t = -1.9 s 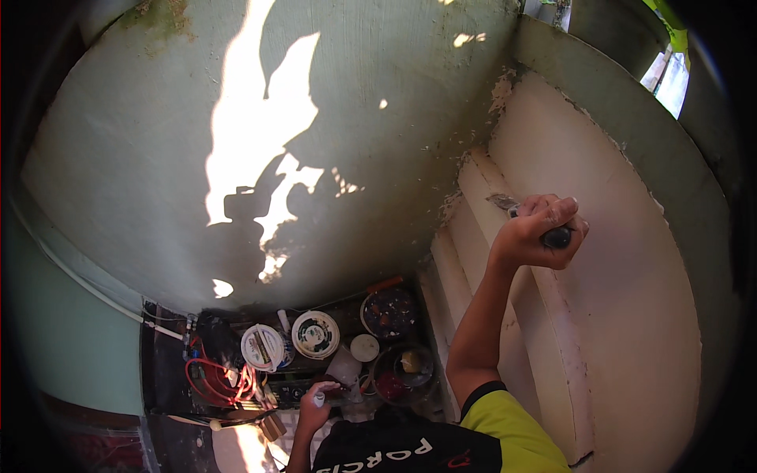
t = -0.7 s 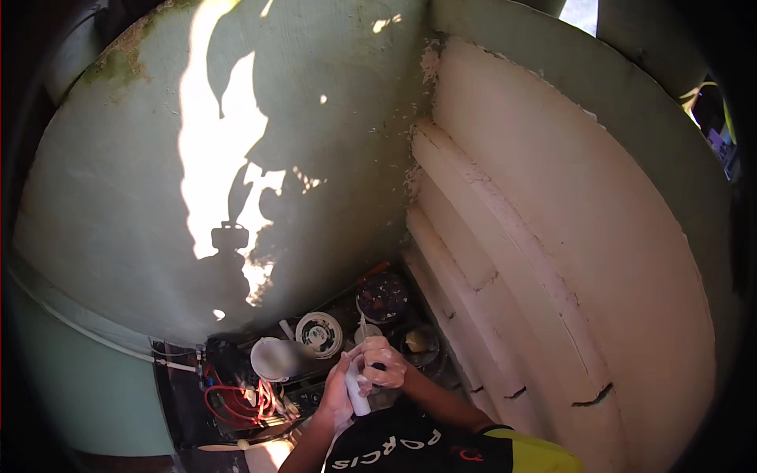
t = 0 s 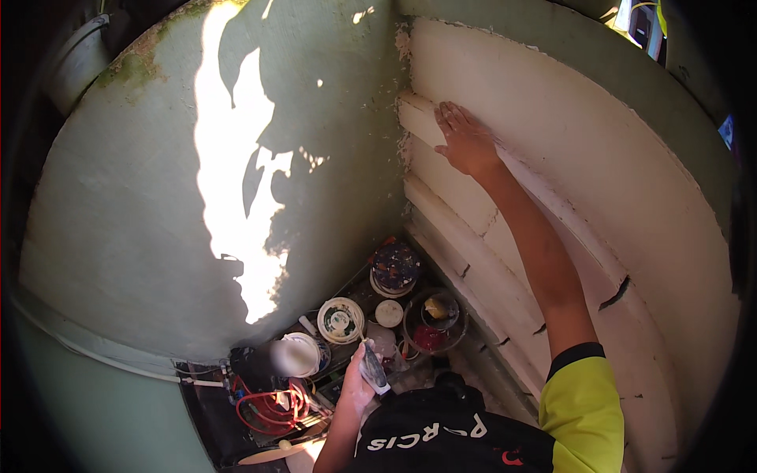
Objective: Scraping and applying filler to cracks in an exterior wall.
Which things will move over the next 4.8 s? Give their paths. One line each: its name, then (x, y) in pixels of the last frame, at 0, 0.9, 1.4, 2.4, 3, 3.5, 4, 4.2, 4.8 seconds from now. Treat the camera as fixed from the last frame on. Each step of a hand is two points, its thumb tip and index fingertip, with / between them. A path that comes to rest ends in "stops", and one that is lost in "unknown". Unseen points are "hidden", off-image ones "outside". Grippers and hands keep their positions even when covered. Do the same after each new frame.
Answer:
putty knife with black and yellow handle: (368, 354) (349, 370) (325, 394) (416, 280) (337, 212) (428, 276) (484, 245) (556, 198) (542, 178)
rolled white sandpaper: (373, 380) (367, 397) (348, 415) (430, 316) (542, 201) (471, 316) (518, 313) (586, 263) (579, 168)
left hand: (359, 347)/(368, 344) (345, 374)/(349, 367) (320, 397)/(323, 388) (430, 295)/(420, 275) (343, 232)/(336, 217) (450, 290)/(448, 294) (510, 271)/(522, 249) (455, 231)/(447, 201) (394, 270)/(396, 258)
right hand: (440, 144)/(438, 107) (417, 130)/(416, 104) (369, 129)/(372, 122) (438, 332)/(456, 290) (545, 224)/(551, 194) (449, 324)/(460, 309) (496, 299)/(506, 278) (576, 247)/(586, 227) (561, 181)/(577, 171)

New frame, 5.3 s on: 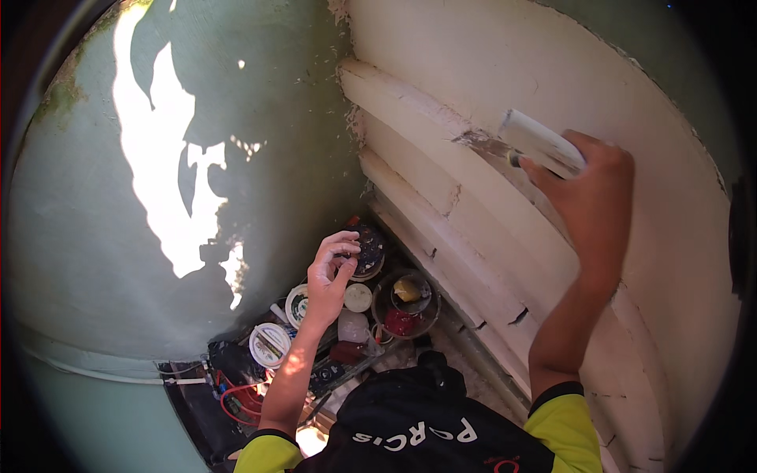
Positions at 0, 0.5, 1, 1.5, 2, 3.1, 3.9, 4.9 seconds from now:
putty knife with black and yellow handle: (503, 151) (510, 153) (513, 162) (518, 164) (491, 140) (504, 143) stops
rolled white sandpaper: (543, 143) (547, 149) (547, 156) (555, 160) (518, 123) (529, 121) (540, 134) (521, 127)
left hand: (354, 259)/(358, 248) (363, 260)/(366, 250) (360, 272)/(365, 262) (374, 273)/(379, 264) (359, 288)/(363, 279) (369, 287)/(373, 278) (359, 301)/(364, 292) (371, 306)/(376, 298)
right hand: (536, 164)/(559, 153) (538, 167)/(564, 158) (533, 175)/(561, 166) (534, 178)/(560, 165) (515, 152)/(544, 133) (528, 155)/(553, 133) (534, 162)/(561, 139) (529, 164)/(560, 138)

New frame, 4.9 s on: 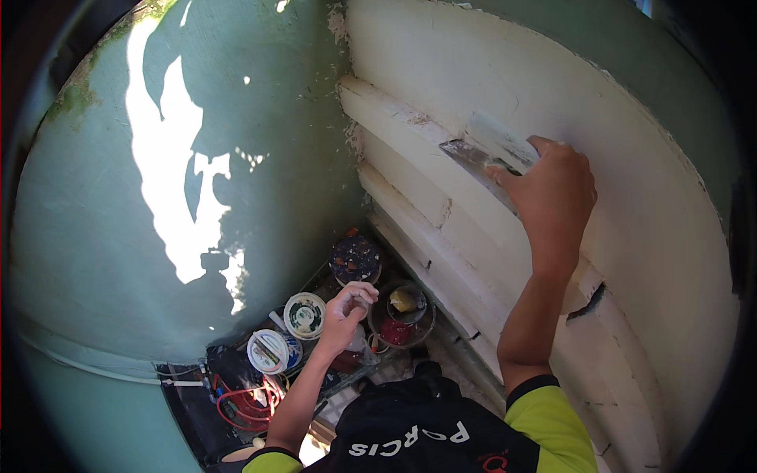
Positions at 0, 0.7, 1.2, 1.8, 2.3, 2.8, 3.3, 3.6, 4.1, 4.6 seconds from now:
putty knife with black and yellow handle: (485, 162) (447, 152) (432, 139) (505, 271) (504, 298) (534, 346) (533, 353) (523, 344) (529, 334) (528, 319)
rolled white sandpaper: (503, 143) (456, 134) (453, 138) (543, 308) (537, 340) (553, 386) (552, 391) (545, 381) (552, 374) (552, 360)
left hand: (365, 313)/(370, 306) (369, 312)/(374, 304) (360, 206)/(357, 175) (425, 126)/(396, 104) (478, 195)/(474, 169) (438, 160)/(435, 120) (452, 175)/(453, 137) (461, 200)/(469, 176) (422, 144)/(416, 131) (441, 182)/(449, 157)
right hand: (510, 178)/(540, 152) (464, 158)/(486, 139) (462, 163)/(480, 150) (523, 305)/(541, 292) (519, 334)/(537, 321) (536, 383)/(554, 375) (536, 389)/(555, 382) (529, 379)/(548, 372) (537, 368)/(552, 361) (533, 348)/(552, 342)

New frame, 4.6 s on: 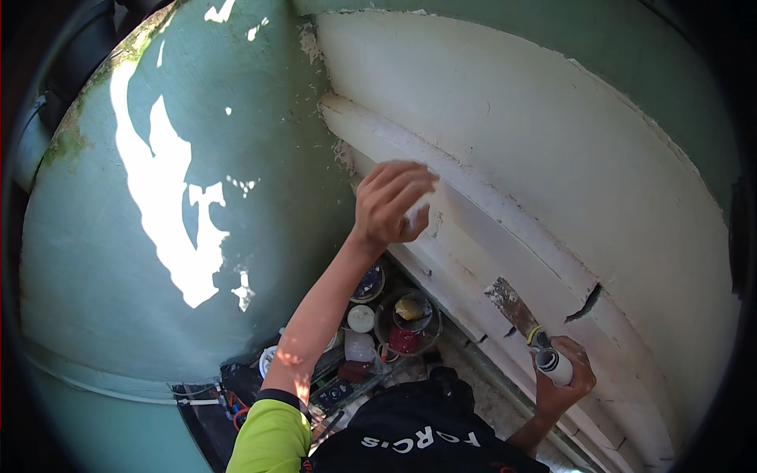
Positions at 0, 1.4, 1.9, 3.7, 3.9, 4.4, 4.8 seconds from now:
putty knife with black and yellow handle: (528, 325) (512, 335) (494, 330) (292, 389) (288, 386) (297, 384) (300, 379)
rolled white sandpaper: (554, 365) (544, 376) (529, 366) (495, 212) (493, 181) (436, 147) (378, 121)
left hand: (429, 194)/(435, 168) (352, 131)/(326, 117) (432, 177)/(418, 153) (309, 389)/(319, 393) (302, 384)/(312, 387) (315, 385)/(323, 387) (322, 380)/(327, 383)
right hand: (534, 353)/(553, 347) (521, 361)/(542, 353) (504, 352)/(526, 343) (484, 246)/(492, 204) (501, 205)/(501, 173) (449, 151)/(450, 151) (399, 128)/(401, 129)

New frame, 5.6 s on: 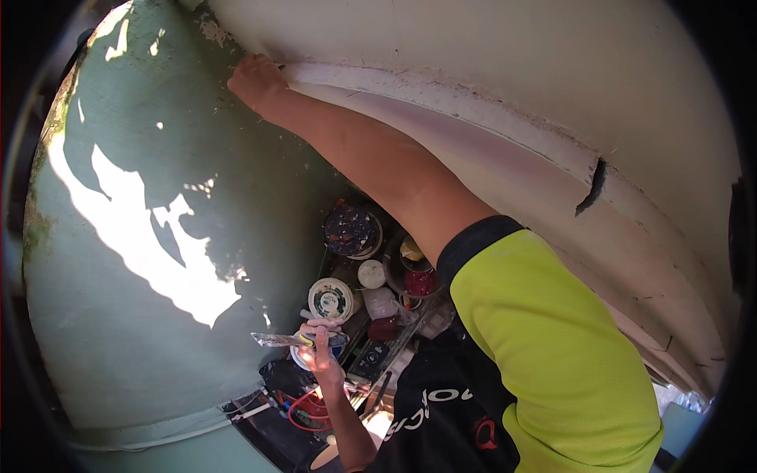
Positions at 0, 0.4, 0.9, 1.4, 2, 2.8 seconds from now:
putty knife with black and yellow handle: (299, 341) (332, 345) (309, 352) (316, 348) (311, 353) (322, 371)
rolled white sandpaper: (332, 69) (352, 70) (620, 165) (579, 154) (537, 129) (362, 65)
left hand: (318, 330)/(324, 333) (348, 337)/(347, 342) (327, 345)/(327, 350) (333, 341)/(335, 345) (328, 348)/(330, 351) (336, 362)/(339, 365)
right hand: (258, 86)/(255, 82) (372, 92)/(369, 89) (647, 203)/(628, 148) (598, 197)/(592, 155) (579, 164)/(568, 128) (384, 70)/(376, 66)

